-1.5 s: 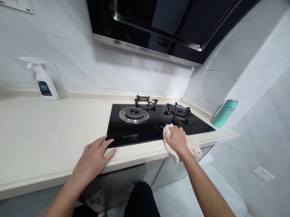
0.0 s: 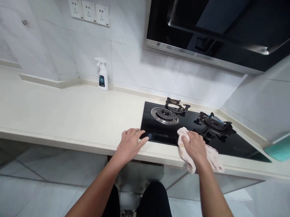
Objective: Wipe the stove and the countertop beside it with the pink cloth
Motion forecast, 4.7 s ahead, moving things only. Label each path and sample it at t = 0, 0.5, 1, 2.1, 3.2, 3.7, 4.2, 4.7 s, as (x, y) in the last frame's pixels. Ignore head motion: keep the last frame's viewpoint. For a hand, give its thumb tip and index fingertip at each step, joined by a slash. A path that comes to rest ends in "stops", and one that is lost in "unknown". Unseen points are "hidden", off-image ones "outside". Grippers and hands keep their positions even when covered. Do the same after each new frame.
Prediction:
pink cloth: (196, 153) (154, 152) (169, 160) (127, 150) (89, 147) (81, 151) outside (62, 132)
left hand: (146, 138)/(145, 133) (141, 134)/(143, 130) (144, 136)/(145, 131) (141, 163)/(135, 142) (79, 148)/(50, 143) (65, 150)/(52, 150) outside (81, 132)/(76, 121)
right hand: (185, 136)/(185, 134) (137, 145)/(137, 140) (152, 147)/(155, 143) (141, 142)/(141, 134) (139, 149)/(138, 143) stops

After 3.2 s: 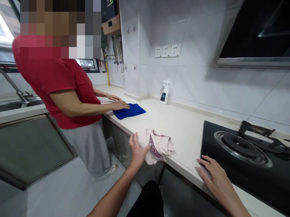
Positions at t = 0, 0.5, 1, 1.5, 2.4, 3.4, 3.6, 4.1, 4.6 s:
pink cloth: (155, 145) (150, 147) (121, 128) (142, 129) (175, 156) (149, 140) (148, 140) (152, 125) (179, 152)
left hand: (149, 144)/(137, 133) (144, 141)/(136, 138) (127, 126)/(122, 121) (152, 133)/(149, 124) (180, 175)/(179, 159) (156, 153)/(155, 137) (156, 140)/(156, 133) (161, 124)/(159, 119) (194, 168)/(194, 153)

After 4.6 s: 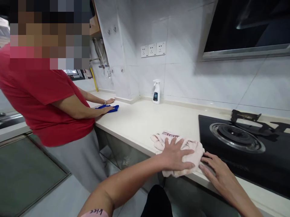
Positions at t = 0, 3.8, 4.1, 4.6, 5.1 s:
pink cloth: (179, 153) (189, 122) (188, 134) (155, 125) (171, 117)
left hand: (197, 168)/(194, 152) (198, 124)/(198, 121) (197, 139)/(198, 134) (164, 126)/(163, 119) (182, 117)/(178, 113)
right hand: (201, 168)/(199, 161) (198, 173)/(194, 165) (199, 170)/(195, 163) (200, 172)/(197, 163) (197, 173)/(195, 164)

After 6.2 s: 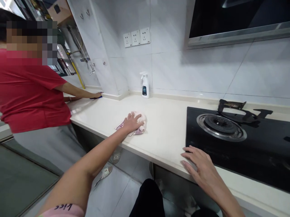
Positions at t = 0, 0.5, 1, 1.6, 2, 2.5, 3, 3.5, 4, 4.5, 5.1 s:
pink cloth: (133, 124) (171, 143) (174, 163) (142, 149) (118, 139) (160, 156) (202, 168) (196, 168) (214, 177) outside (269, 182)
left hand: (144, 123)/(141, 116) (183, 149)/(181, 137) (195, 179)/(189, 160) (149, 166)/(147, 152) (124, 149)/(122, 138) (171, 174)/(170, 158) (219, 194)/(214, 181) (166, 151)/(170, 147) (168, 142)/(166, 137) stops
right hand: (184, 162)/(181, 157) (196, 153)/(192, 147) (197, 155)/(194, 150) (194, 160)/(190, 155) (195, 159)/(190, 154) (220, 163)/(212, 162) (211, 186)/(209, 172) (179, 173)/(181, 158) (207, 190)/(212, 179) outside (254, 158)/(248, 154)

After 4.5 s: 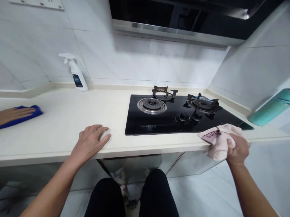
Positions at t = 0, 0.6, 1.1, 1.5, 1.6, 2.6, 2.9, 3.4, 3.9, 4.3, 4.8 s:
pink cloth: (222, 139) (174, 135) (198, 134) (222, 134) (230, 134) (148, 141) (156, 118) (169, 114) (140, 123) (130, 109) (134, 104)
right hand: (226, 139)/(224, 136) (167, 124)/(165, 122) (194, 127)/(192, 124) unknown

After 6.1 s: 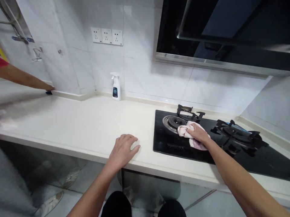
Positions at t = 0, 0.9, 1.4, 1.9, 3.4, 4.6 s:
pink cloth: (193, 134) (160, 132) (158, 121) (174, 139) (192, 135) hidden
right hand: (187, 129)/(188, 126) (154, 129)/(155, 123) (152, 120)/(156, 114) (168, 138)/(167, 131) (182, 129)/(187, 127) unknown

